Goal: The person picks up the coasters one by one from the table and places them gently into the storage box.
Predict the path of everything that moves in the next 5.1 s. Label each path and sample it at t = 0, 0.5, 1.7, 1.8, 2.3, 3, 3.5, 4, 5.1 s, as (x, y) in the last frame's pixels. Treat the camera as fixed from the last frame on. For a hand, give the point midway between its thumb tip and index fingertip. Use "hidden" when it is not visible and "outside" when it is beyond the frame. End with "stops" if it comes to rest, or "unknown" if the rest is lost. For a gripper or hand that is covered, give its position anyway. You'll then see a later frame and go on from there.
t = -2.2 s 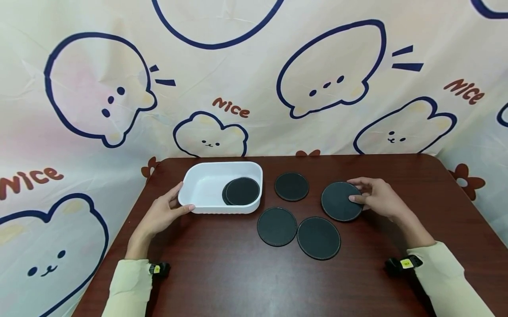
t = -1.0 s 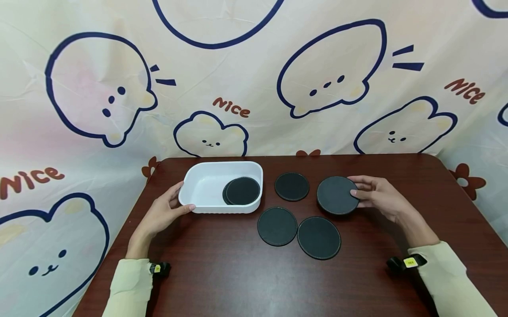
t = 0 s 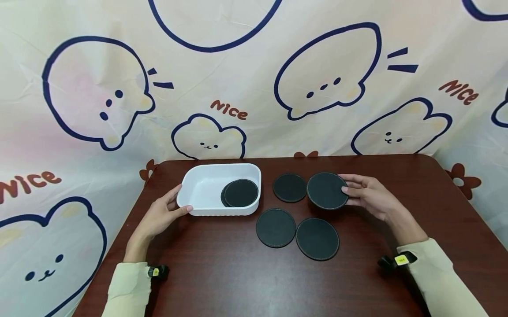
round black coaster: (328, 191) (320, 191) (295, 189) (293, 189) (283, 185) (265, 184) (252, 182) (241, 185) (235, 186)
right hand: (336, 182) (327, 182) (302, 180) (300, 179) (292, 177) (274, 176) (260, 174) (250, 175) (237, 176)

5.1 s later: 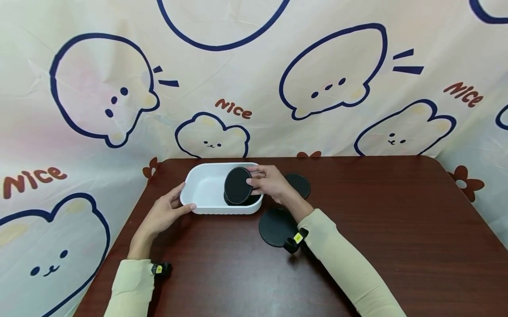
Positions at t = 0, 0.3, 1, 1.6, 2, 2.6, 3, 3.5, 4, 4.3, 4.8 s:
right hand: (241, 175) (247, 169) (274, 170) (291, 176) (302, 180) (319, 191) (330, 196) (329, 207) (322, 220) (315, 226) (315, 231)

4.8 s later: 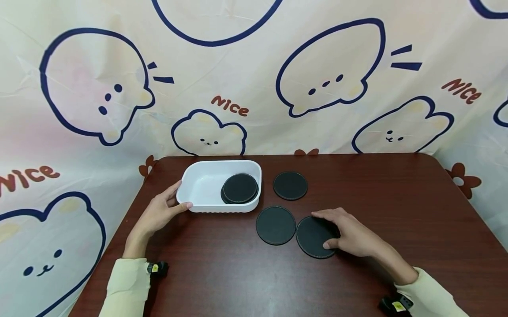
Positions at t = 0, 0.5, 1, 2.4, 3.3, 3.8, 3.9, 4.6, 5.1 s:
round black coaster: (317, 236) (319, 236) (319, 237) (317, 228) (316, 221) (310, 206) (307, 204) (291, 194) (278, 189)
right hand: (312, 229) (315, 222) (317, 222) (321, 212) (322, 207) (317, 195) (314, 194) (299, 184) (287, 179)

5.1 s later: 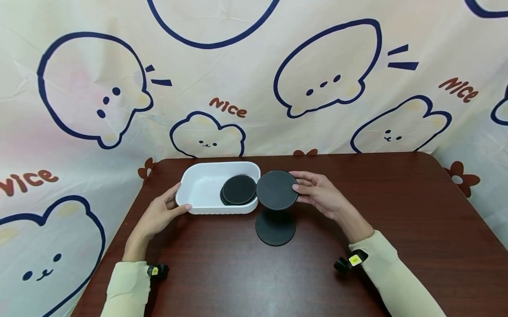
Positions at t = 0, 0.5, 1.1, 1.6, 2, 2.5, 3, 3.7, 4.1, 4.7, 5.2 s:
round black coaster: (277, 190) (265, 185) (255, 182) (245, 180) (241, 179) (239, 180) (240, 182) (241, 187) stops
right hand: (286, 179) (275, 175) (265, 173) (256, 171) (251, 170) (250, 171) (247, 171) (253, 166) (266, 161) (284, 162) (299, 165)

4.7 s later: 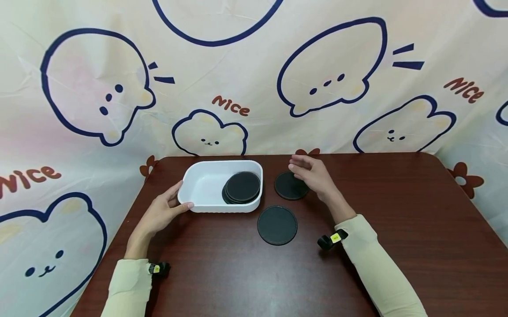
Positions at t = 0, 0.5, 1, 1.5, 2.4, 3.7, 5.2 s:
right hand: (286, 161) (301, 165) (299, 169) (294, 170) (287, 181) (291, 171) (294, 174)

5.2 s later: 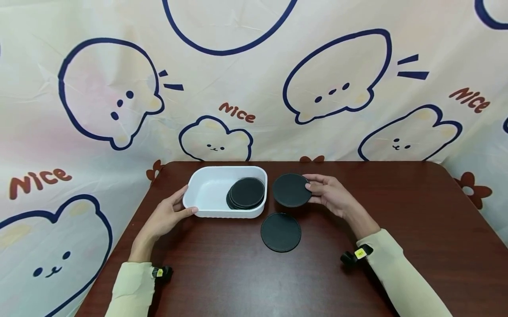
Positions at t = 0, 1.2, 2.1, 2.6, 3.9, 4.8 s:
round black coaster: (292, 190) (268, 183) (247, 184) (238, 184) (237, 197) (237, 197)
right hand: (299, 180) (276, 174) (256, 175) (246, 175) (259, 172) (288, 185)

